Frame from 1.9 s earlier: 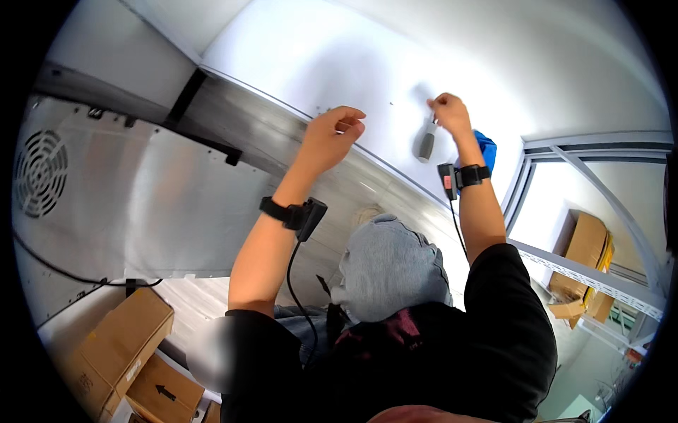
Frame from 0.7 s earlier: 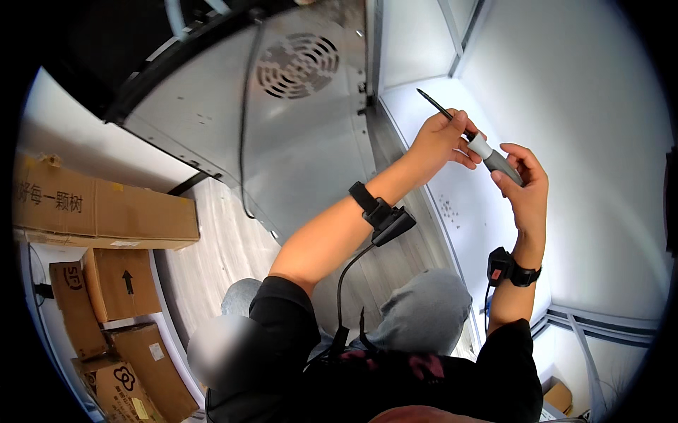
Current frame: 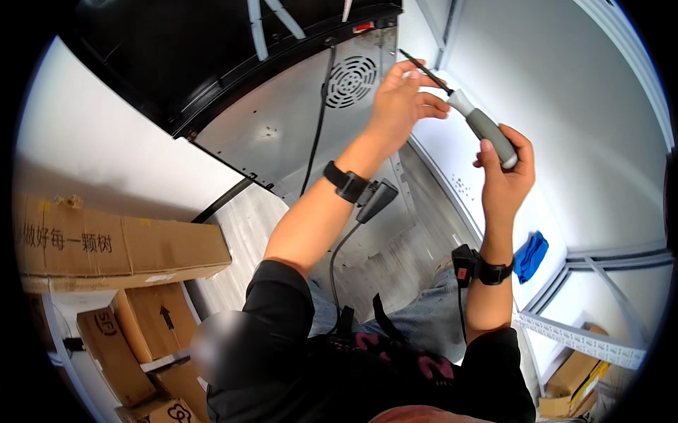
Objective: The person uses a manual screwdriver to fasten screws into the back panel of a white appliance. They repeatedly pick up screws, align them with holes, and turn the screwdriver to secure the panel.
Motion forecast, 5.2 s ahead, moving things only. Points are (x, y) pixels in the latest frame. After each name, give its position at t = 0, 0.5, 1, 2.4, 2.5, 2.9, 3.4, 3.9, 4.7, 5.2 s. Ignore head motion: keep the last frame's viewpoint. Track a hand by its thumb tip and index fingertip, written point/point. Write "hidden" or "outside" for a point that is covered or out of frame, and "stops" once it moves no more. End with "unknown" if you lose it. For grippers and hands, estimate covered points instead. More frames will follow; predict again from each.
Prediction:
gray-handled screwdriver: (466, 107) (456, 107) (454, 108) (454, 111) (455, 112) (456, 111) (453, 109) (449, 110) (451, 108) (446, 112)
left hand: (414, 67)/(426, 66) (419, 72)/(412, 61) (419, 73)/(410, 58) (443, 95)/(439, 77) (444, 95)/(440, 77) (445, 94)/(442, 78) (440, 91)/(439, 75) (441, 90)/(435, 74) (441, 96)/(435, 76) (435, 95)/(432, 76)
right hand: (485, 140)/(499, 128) (472, 138)/(484, 128) (469, 139)/(482, 127) (476, 133)/(497, 124) (478, 136)/(498, 124) (473, 134)/(499, 123) (470, 134)/(492, 122) (472, 134)/(500, 118) (472, 135)/(496, 118) (475, 130)/(482, 124)

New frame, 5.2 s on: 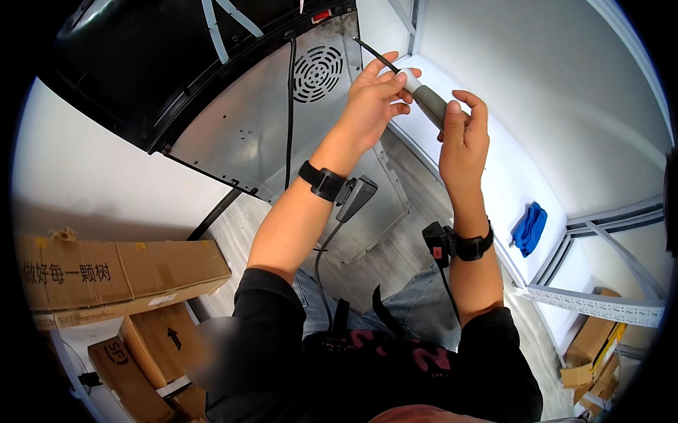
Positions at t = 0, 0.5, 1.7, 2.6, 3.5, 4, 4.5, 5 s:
gray-handled screwdriver: (415, 88) (439, 95) (474, 156) (430, 147) (402, 179) (311, 212) (289, 210) (303, 216)
small silver screw: hidden hidden hidden (371, 142) (300, 182) (242, 181) (226, 161) (235, 168)
left hand: (403, 74)/(399, 56) (428, 82)/(423, 67) (428, 158)/(426, 157) (369, 144)/(373, 141) (296, 180)/(295, 177) (235, 181)/(240, 177) (220, 166)/(230, 160) (226, 171)/(239, 168)
right hand: (449, 102)/(456, 96) (468, 107)/(467, 114) (483, 165)/(480, 164) (454, 152)/(442, 141) (434, 188)/(421, 169) (347, 236)/(347, 212) (313, 241)/(326, 219) (304, 234)/(311, 226)

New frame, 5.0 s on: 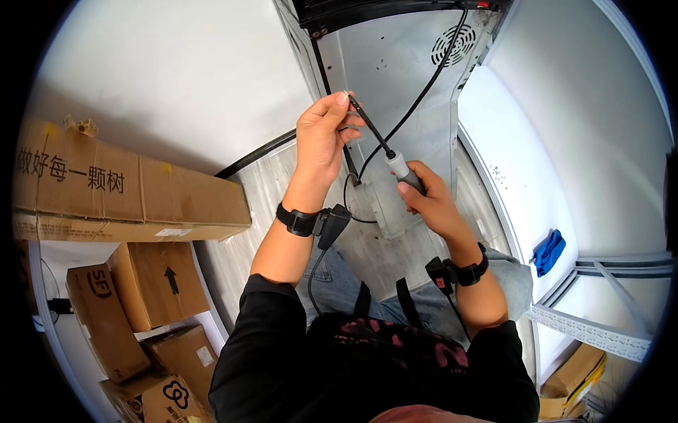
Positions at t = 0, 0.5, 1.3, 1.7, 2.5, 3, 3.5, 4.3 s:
gray-handled screwdriver: (398, 166) (405, 106) (398, 15) (399, 15) (407, 10) (423, 35) (392, 69) (387, 69)
small silver screw: (349, 95) (391, 5) hidden hidden hidden hidden hidden hidden
left hand: (339, 94)/(351, 97) (341, 138)/(342, 142) (350, 146)/(350, 153) (350, 146)/(351, 153) (354, 145)/(352, 153) (353, 144)/(353, 157) (354, 145)/(353, 160) (349, 144)/(351, 153)
right hand: (396, 184)/(400, 179) (390, 122)/(388, 115) (384, 34)/(382, 4) (386, 33)/(385, 3) (397, 27)/(384, 3) (408, 49)/(398, 21) (385, 85)/(383, 37) (382, 85)/(382, 52)

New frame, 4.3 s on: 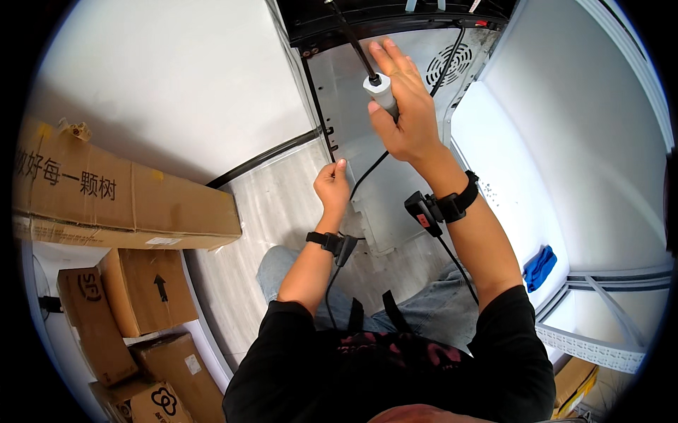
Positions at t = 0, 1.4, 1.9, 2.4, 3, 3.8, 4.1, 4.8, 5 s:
gray-handled screwdriver: (379, 90) (367, 95) (366, 94) (359, 62) (354, 52) (345, 60) stops
small silver screw: hidden (287, 29) (284, 25) outside (252, 12) (235, 38) (238, 45) (229, 47) (232, 42)
right hand: (374, 106)/(375, 72) (369, 108)/(383, 106) (369, 108)/(382, 103) (365, 81)/(377, 70) (357, 68)/(369, 52) (336, 71)/(367, 57) stops

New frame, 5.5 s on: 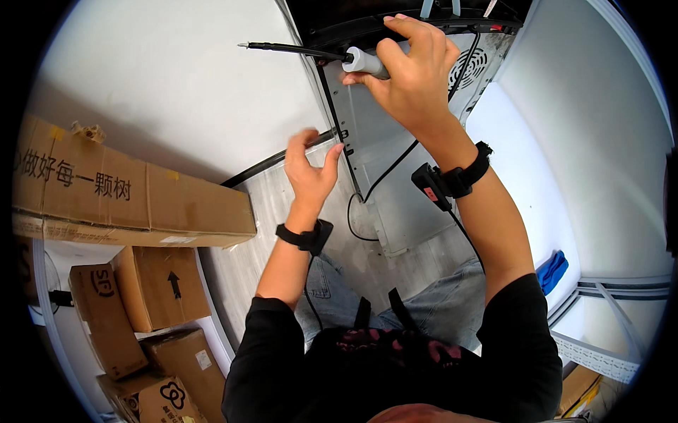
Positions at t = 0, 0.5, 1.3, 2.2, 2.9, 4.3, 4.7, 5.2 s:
gray-handled screwdriver: (359, 60) (359, 62) (432, 187) (396, 174) (394, 167) (391, 166) stops
small silver screw: (243, 45) (257, 47) (382, 91) (341, 89) stops
left hand: (344, 145)/(318, 130) (351, 114)/(335, 68) (352, 113)/(339, 69) stops
right hand: (349, 77)/(384, 58) (353, 75)/(382, 56) (414, 216)/(442, 196) (399, 208)/(413, 184) (414, 224)/(444, 203) (405, 231)/(465, 207) (403, 225)/(467, 187) (412, 223)/(465, 192)

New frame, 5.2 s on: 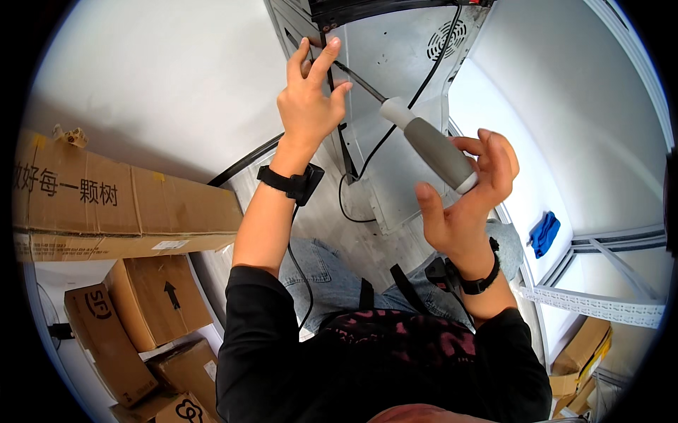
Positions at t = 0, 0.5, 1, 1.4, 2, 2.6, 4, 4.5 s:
gray-handled screwdriver: (399, 114) (398, 116) (391, 122) (419, 119) (554, 124) (516, 163) (493, 143) (505, 108)
small silver screw: hidden hidden hidden hidden hidden hidden (458, 117) (455, 81)
left hand: (341, 84)/(335, 40) (341, 84)/(334, 40) (342, 83)/(335, 40) (343, 84)/(336, 41) (378, 121)/(373, 103) (475, 159)/(475, 151) (454, 118)/(458, 115) (451, 81)/(456, 80)
right hand: (427, 171)/(473, 134) (421, 171)/(472, 124) (405, 178)/(433, 129) (463, 154)/(450, 133) (568, 154)/(548, 140) (518, 176)/(514, 170) (502, 149)/(497, 140) (517, 122)/(519, 105)

